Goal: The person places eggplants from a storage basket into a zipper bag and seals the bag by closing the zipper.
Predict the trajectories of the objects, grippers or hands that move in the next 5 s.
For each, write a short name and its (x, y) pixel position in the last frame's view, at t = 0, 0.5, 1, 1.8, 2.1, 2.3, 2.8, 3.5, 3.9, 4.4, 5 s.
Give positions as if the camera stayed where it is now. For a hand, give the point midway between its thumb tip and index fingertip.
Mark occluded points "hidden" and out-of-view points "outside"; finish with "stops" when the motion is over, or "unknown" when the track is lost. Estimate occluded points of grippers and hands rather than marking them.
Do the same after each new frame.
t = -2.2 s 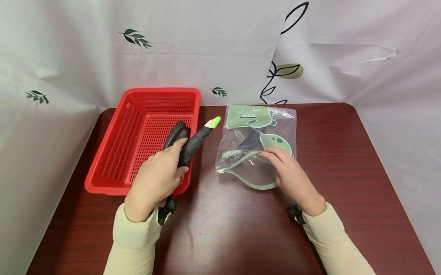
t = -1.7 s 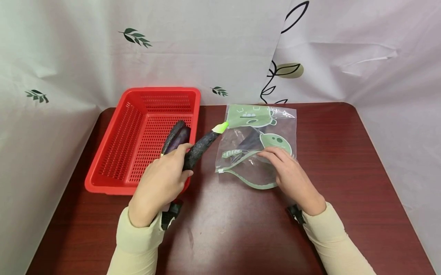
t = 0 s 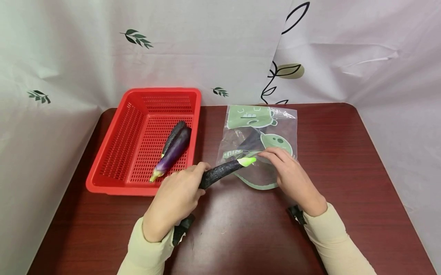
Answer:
dark eggplant with bright green stem: (222, 171) (225, 175) (229, 176) (234, 174) (234, 173) (236, 172) (243, 169) (249, 166) (251, 165) (253, 163) (254, 161)
left hand: (202, 182) (206, 186) (210, 188) (218, 188) (220, 188) (222, 187) (230, 186) (240, 181) (243, 181) (243, 177) (244, 167)

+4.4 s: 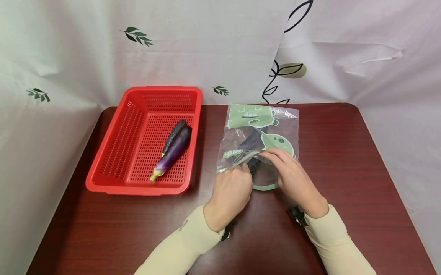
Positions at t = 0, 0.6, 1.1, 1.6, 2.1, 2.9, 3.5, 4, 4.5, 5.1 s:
dark eggplant with bright green stem: (254, 163) (255, 161) (256, 160) (257, 158) (259, 156) (260, 151) stops
left hand: (243, 177) (245, 168) (246, 168) (249, 165) (251, 165) (252, 164) (251, 157) (250, 151) (251, 154) (252, 163)

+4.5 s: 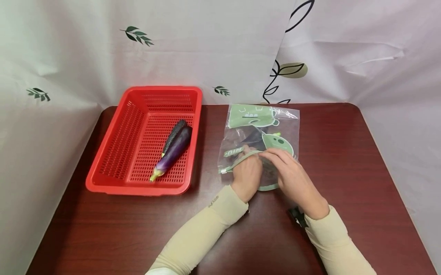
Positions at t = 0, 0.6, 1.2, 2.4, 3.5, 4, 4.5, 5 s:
left hand: (251, 154) (253, 163) (248, 172) (219, 156) (176, 130) (165, 131) (162, 134) (159, 141)

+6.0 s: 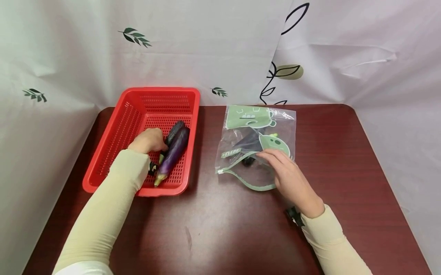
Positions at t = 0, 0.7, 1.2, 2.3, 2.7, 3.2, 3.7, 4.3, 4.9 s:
dark gray-purple eggplant: (170, 137) (171, 136) (170, 135) (166, 130) (164, 128) (165, 124) (167, 122) (170, 122) (179, 127)
left hand: (159, 150) (158, 148) (157, 146) (155, 144) (154, 142) (154, 141) (154, 139) (158, 136) (166, 139)

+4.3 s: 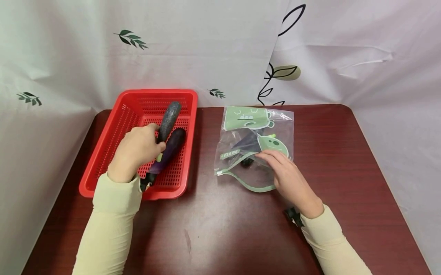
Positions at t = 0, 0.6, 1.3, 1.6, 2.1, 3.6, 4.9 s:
dark gray-purple eggplant: (167, 126) (176, 130) (188, 134) (192, 137) (197, 138) (218, 150) (231, 159)
left hand: (156, 139) (164, 142) (177, 149) (180, 149) (184, 152) (206, 164) (213, 172)

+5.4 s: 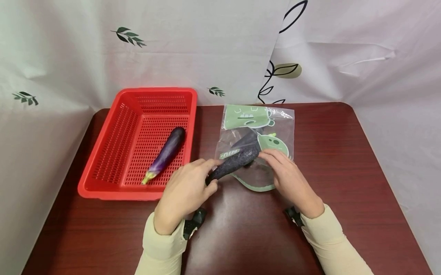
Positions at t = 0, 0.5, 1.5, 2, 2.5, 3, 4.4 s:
dark gray-purple eggplant: (232, 163) (235, 169) (237, 173) (239, 175) (238, 175) (242, 177) (248, 174)
left hand: (215, 174) (217, 177) (219, 180) (221, 179) (221, 179) (223, 185) (230, 183)

